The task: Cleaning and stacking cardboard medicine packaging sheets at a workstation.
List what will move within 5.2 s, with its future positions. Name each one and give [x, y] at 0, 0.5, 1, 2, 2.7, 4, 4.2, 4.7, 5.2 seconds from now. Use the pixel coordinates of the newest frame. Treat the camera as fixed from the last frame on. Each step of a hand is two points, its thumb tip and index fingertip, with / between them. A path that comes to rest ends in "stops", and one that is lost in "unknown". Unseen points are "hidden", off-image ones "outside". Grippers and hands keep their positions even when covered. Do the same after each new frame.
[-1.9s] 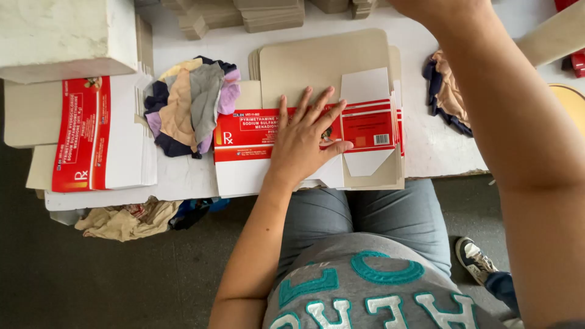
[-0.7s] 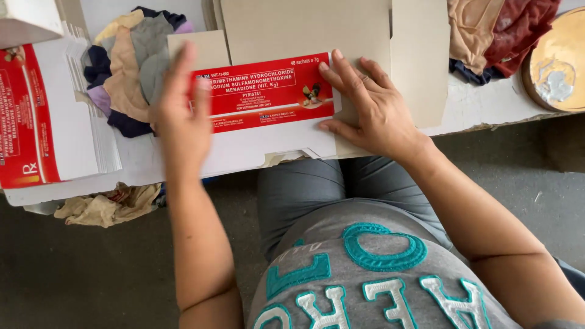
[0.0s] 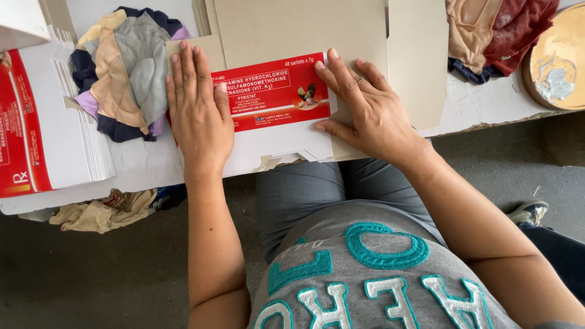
red and white medicine carton sheet: [302, 80] [290, 90] [285, 87] [296, 83] [296, 84] [298, 82] [295, 81] [280, 84] [284, 77]
left hand: [220, 82]/[197, 49] [300, 71]/[298, 61] [300, 63]/[293, 56] [311, 68]/[300, 62] [310, 67]/[299, 66] [309, 67]/[299, 62] [303, 67]/[296, 59] [305, 73]/[300, 65] [314, 66]/[300, 59]
right hand: [315, 132]/[332, 56] [350, 135]/[383, 66] [516, 114]/[551, 88] [320, 109]/[319, 65] [327, 156]/[325, 120] [324, 127]/[330, 76] [392, 101]/[425, 50] [346, 93]/[348, 46] [311, 137]/[343, 46]

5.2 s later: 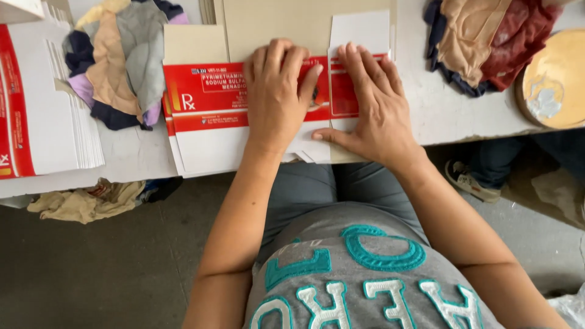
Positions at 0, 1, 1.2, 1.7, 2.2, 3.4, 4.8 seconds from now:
red and white medicine carton sheet: [288, 78] [286, 82] [294, 76] [294, 80] [283, 75] [293, 81] [306, 76]
stack of folded medicine cartons: [285, 82] [285, 82] [285, 82] [285, 82] [285, 82] [285, 82] [306, 76]
grey, peach and purple cloth pad: [121, 62] [121, 62] [121, 62] [188, 58] [312, 101] [114, 74] [127, 82]
left hand: [319, 68]/[305, 60] [312, 64]/[298, 53] [195, 58]/[178, 33] [211, 82]/[181, 64] [343, 119]/[329, 91] [122, 85]/[72, 64] [217, 115]/[174, 84]
right hand: [311, 141]/[351, 50] [310, 141]/[353, 47] [317, 140]/[358, 51] [344, 112]/[351, 61] [344, 116]/[361, 62] [352, 105]/[370, 51] [384, 103]/[460, 35]

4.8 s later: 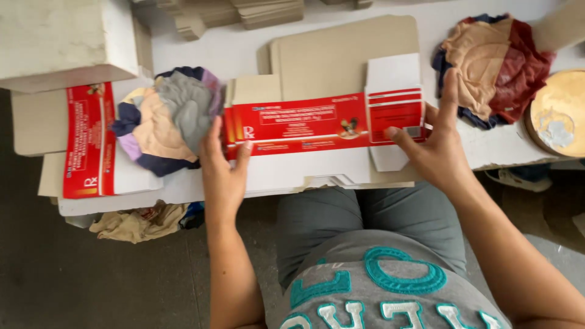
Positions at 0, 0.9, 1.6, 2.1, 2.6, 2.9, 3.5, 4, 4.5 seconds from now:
red and white medicine carton sheet: [324, 110] [342, 104] [380, 144] [378, 151] [300, 165] [307, 169] [319, 156] [362, 137] [266, 133]
stack of folded medicine cartons: [324, 110] [342, 99] [380, 136] [377, 142] [300, 165] [308, 169] [319, 156] [360, 126] [266, 127]
left hand: [248, 142]/[215, 118] [230, 145]/[210, 130] [261, 186]/[223, 161] [269, 179]/[249, 170] [248, 203]/[240, 191] [254, 203]/[255, 199] [261, 213]/[252, 202] [266, 208]/[242, 206] [222, 226]/[220, 209]
right hand: [395, 131]/[458, 73] [424, 152]/[493, 91] [422, 143]/[486, 69] [416, 150]/[468, 69] [452, 116]/[509, 71] [476, 108]/[487, 105] [393, 125]/[414, 70] [429, 127]/[435, 96] [330, 104]/[356, 28]

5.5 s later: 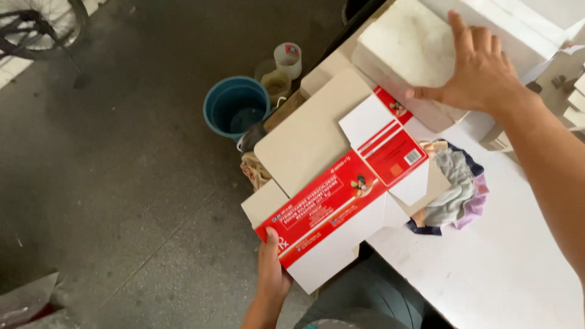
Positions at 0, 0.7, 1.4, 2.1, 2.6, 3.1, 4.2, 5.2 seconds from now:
red and white medicine carton sheet: [329, 178] [341, 167] [333, 167] [507, 252] outside outside [381, 96] [388, 102]
stack of folded medicine cartons: [329, 178] [341, 167] [333, 167] [511, 239] outside outside [381, 96] [388, 102]
white rectangular block: [411, 62] [430, 63] [545, 258] outside stops
left hand: [268, 228]/[285, 216] [275, 212]/[298, 198] [261, 221]/[283, 204] unknown
right hand: [409, 97]/[459, 10] [409, 98]/[445, 13] [519, 305]/outside [567, 326]/outside outside outside [445, 56]/[477, 5] [456, 116]/[518, 73]

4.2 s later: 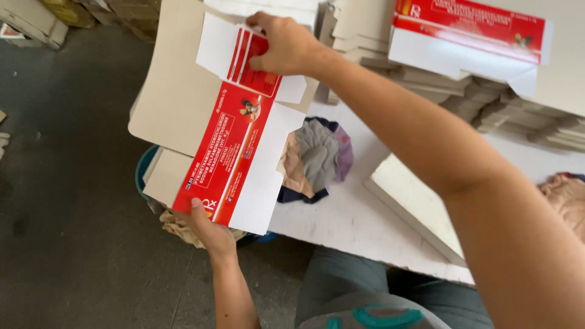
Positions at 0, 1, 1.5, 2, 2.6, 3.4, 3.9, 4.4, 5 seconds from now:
red and white medicine carton sheet: [224, 119] [233, 120] [234, 110] [233, 120] [233, 106] stops
stack of folded medicine cartons: [224, 119] [233, 120] [234, 110] [233, 120] [233, 106] stops
white rectangular block: [420, 208] [420, 208] [420, 208] [420, 208] [420, 208] [453, 192] [284, 63] [269, 34] [245, 25]
left hand: [198, 200]/[186, 182] [139, 158]/[103, 146] [178, 49]/[177, 70] [192, 58]/[176, 84] [181, 93]/[151, 62] [341, 174]/[335, 155] [353, 185]/[350, 183] [357, 197]/[355, 194] [354, 190]/[352, 186]
right hand: [253, 62]/[250, 15] [291, 99]/[305, 46] [296, 81]/[302, 91] [276, 89]/[291, 95] [388, 197]/[402, 119] [422, 207]/[428, 137] [280, 109]/[251, 19] [246, 73]/outside [449, 157]/[456, 159]

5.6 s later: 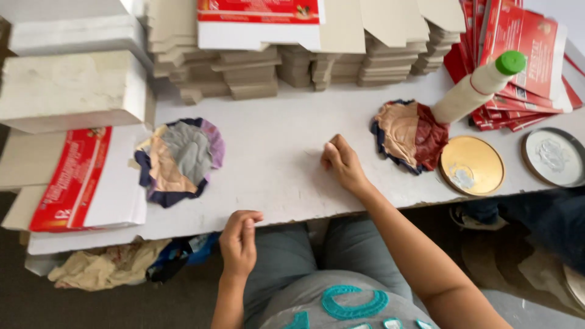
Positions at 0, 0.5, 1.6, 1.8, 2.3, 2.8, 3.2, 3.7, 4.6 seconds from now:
left hand: [250, 217]/[259, 216] [339, 196]/[341, 195] [383, 185]/[382, 191] [384, 189]/[382, 195] [384, 200]/[382, 204] [381, 202]/[379, 205] [375, 199]/[376, 201] [340, 181]/[343, 174] [253, 155]/[247, 140]
right hand: [329, 144]/[329, 153] [334, 195]/[335, 200] [379, 221]/[378, 219] [382, 228]/[385, 229] [408, 207]/[401, 221] [368, 223]/[371, 219] [364, 227]/[375, 219] [353, 155]/[354, 160] [336, 208]/[327, 177]

